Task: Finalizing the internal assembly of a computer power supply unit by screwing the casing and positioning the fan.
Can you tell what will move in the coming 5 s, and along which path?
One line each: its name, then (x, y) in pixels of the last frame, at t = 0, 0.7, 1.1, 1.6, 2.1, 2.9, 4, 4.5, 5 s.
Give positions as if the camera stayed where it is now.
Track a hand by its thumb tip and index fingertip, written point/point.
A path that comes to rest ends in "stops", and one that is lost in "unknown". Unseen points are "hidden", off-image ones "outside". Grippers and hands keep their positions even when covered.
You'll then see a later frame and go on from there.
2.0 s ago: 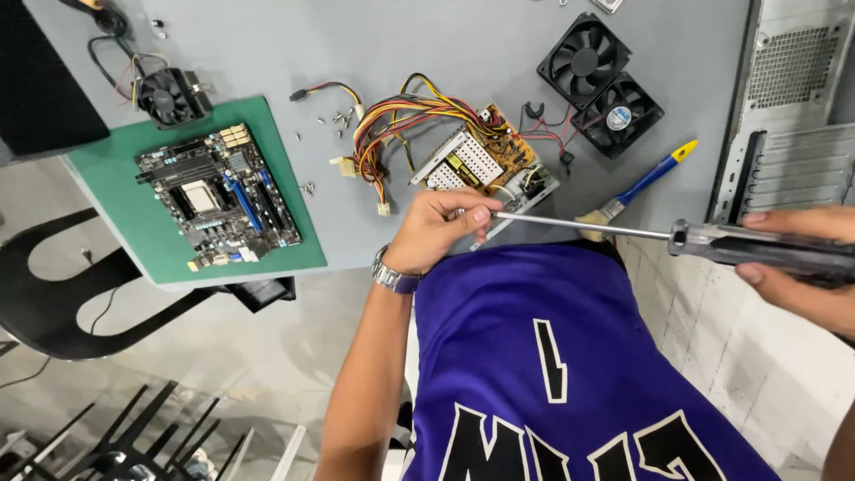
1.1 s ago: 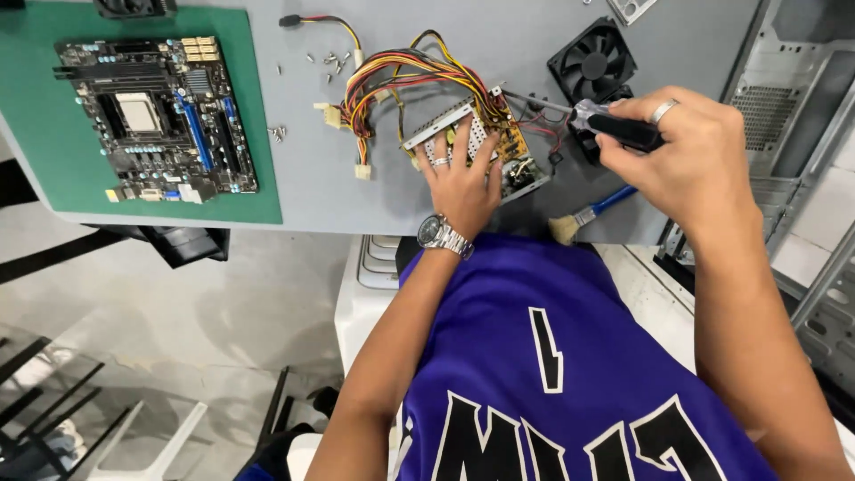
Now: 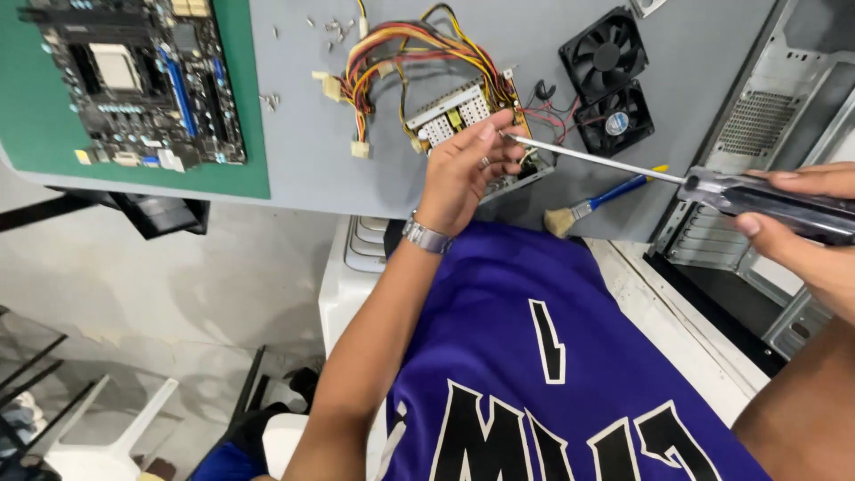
screwdriver with dark translucent handle: (695, 184) (696, 184) (728, 167) (701, 79) (632, 60) (584, 79) hidden (560, 72) (569, 80)
open power supply unit with coloured wires: (478, 134) (478, 134) (478, 134) (495, 137) (492, 138) (493, 140) (496, 154) stops
left hand: (491, 131)/(511, 117) (491, 134)/(504, 125) (506, 140)/(515, 124) (527, 144)/(476, 69) (519, 123)/(468, 66) (522, 128)/(467, 61) (621, 105)/(676, 61) (658, 108)/(678, 81) (598, 108)/(722, 21)
right hand: (744, 220)/(776, 178) (746, 218)/(808, 179) (792, 209)/(842, 153) (708, 79)/(778, 55) (620, 65)/(672, 38) (558, 97)/(573, 50) (533, 84)/(540, 78) (542, 83)/(565, 87) (536, 85)/(544, 84)

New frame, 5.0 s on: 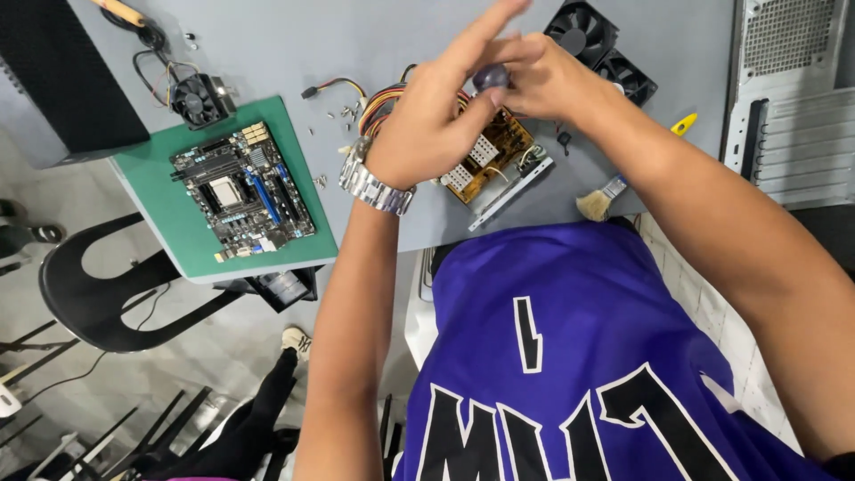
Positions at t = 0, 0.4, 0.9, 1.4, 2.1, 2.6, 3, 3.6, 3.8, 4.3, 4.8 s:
screwdriver with dark translucent handle: (490, 80) (479, 85) (493, 71) (499, 62) (487, 77) (593, 29) (709, 53) outside stops
open power supply unit with coloured wires: (489, 160) (489, 160) (489, 160) (489, 160) (480, 153) (484, 150) (493, 135) (479, 136) (472, 145) stops
paintbrush with blue and yellow handle: (625, 178) (625, 178) (625, 178) (625, 178) (625, 178) (625, 178) (625, 178) (625, 178) (639, 161) (677, 142) (677, 142)
left hand: (485, 97)/(517, 1) (511, 103)/(490, 24) (478, 79)/(505, 37) (430, 87)/(440, 64) (451, 126)/(451, 117) (454, 123)/(453, 110) (474, 100)/(474, 89) (491, 200)/(491, 190) (470, 206)/(474, 194) (395, 208)/(401, 202) (396, 208)/(401, 202)
right hand: (497, 92)/(506, 88) (482, 101)/(475, 91) (479, 85)/(463, 76) (475, 93)/(477, 73) (473, 89)/(476, 84) (548, 50)/(540, 72) (703, 100)/(706, 88) (663, 110)/(691, 82) (624, 169)/(670, 134) (622, 132)/(634, 108) (527, 98)/(527, 83)

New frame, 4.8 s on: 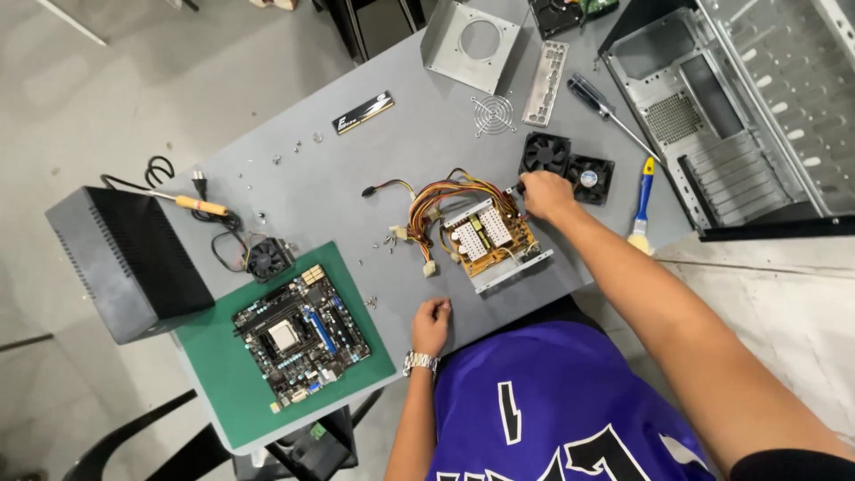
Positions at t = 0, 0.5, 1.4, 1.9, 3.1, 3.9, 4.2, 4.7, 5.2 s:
black C-shaped cable grommet: (520, 188) (586, 213) (586, 220) (556, 175) (504, 183) stops
left hand: (446, 305)/(448, 301) (449, 309)/(452, 305) (481, 272)/(473, 267) (509, 177)/(490, 186) (503, 195)/(493, 205) (494, 177)/(490, 184) (493, 179)/(482, 185) (493, 178)/(481, 187) (494, 203)/(483, 188)
right hand: (526, 194)/(522, 186) (575, 218)/(588, 211) (584, 222)/(584, 213) (561, 184)/(563, 165) (506, 172)/(504, 175) (504, 205)/(494, 188) (505, 198)/(493, 174) stops

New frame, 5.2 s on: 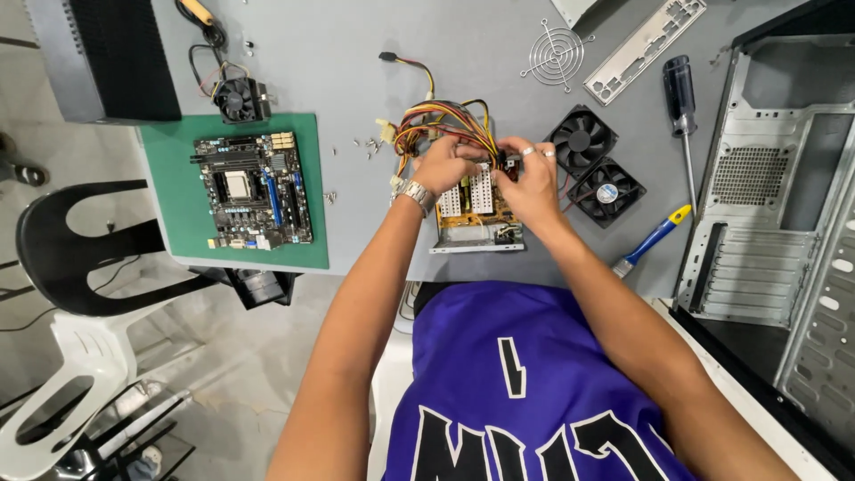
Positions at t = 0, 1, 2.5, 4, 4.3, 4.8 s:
black fan with blue and white label: (607, 192) (607, 192) (607, 192) (609, 192) (605, 228) (582, 256)
left hand: (483, 172)/(484, 147) (480, 171)/(491, 157) (500, 162)/(490, 151) (520, 151)/(509, 162) stops
right hand: (494, 177)/(500, 145) (492, 165)/(498, 142) (501, 166)/(515, 151) (590, 204)/(629, 135) (590, 231)/(628, 183) (591, 227)/(608, 208)

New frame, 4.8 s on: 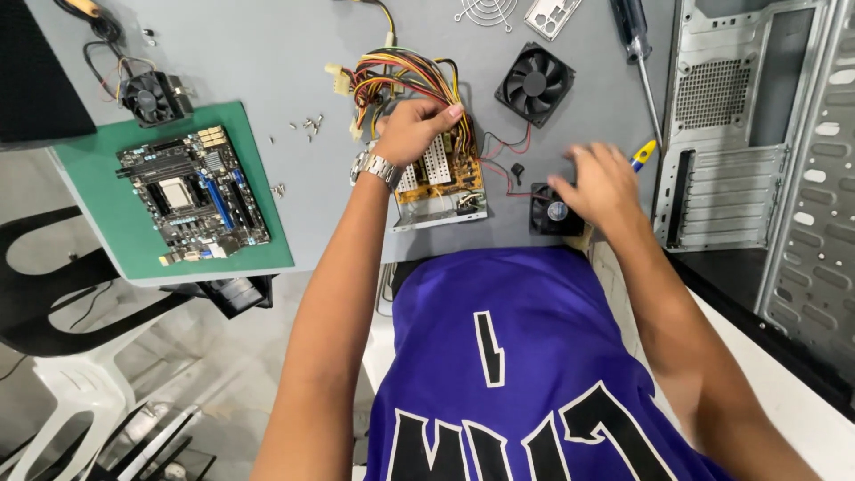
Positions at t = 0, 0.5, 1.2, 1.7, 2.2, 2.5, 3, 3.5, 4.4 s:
small black plastic grommet insert: (517, 170) (515, 160) (465, 118) (460, 123) (461, 123) (458, 123) (451, 121) (455, 123) (455, 132)
left hand: (459, 110)/(452, 124) (457, 114)/(452, 121) (461, 105)/(423, 131) (459, 102)/(425, 134) (459, 103)/(421, 133) (460, 106)/(443, 134) (453, 101)/(438, 135) (457, 113)/(458, 117) (457, 117)/(462, 119)
right hand: (554, 179)/(569, 156) (514, 169)/(520, 152) (462, 130)/(470, 113) (453, 131)/(470, 126) (454, 130)/(472, 126) (452, 131)/(468, 122) (438, 129)/(457, 122) (450, 129)/(461, 107) (451, 141)/(469, 116)

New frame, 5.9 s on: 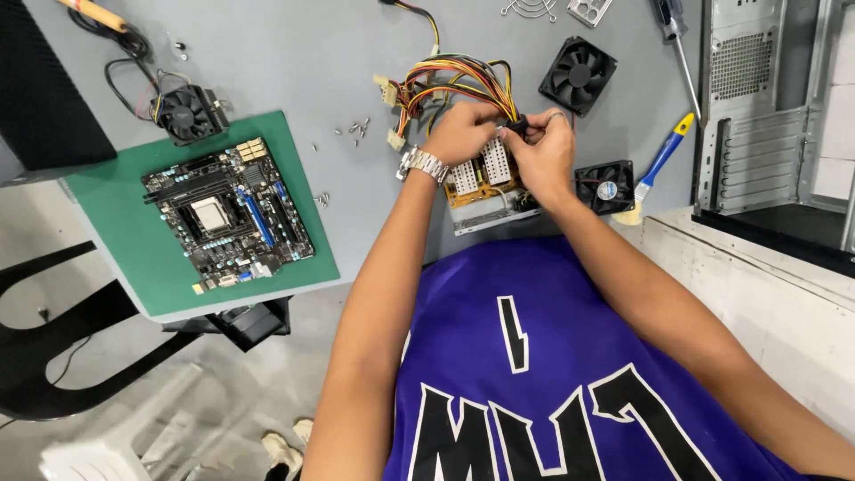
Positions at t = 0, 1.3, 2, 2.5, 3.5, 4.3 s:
left hand: (503, 129)/(513, 116) (511, 123)/(503, 134) (507, 93)/(475, 125) (486, 127)/(494, 111) (505, 149)/(488, 129) (478, 148)/(482, 143)
right hand: (504, 132)/(528, 125) (512, 138)/(523, 120) (516, 132)/(522, 118) (510, 133)/(516, 117) (506, 146)/(507, 125) (505, 137)/(510, 141)

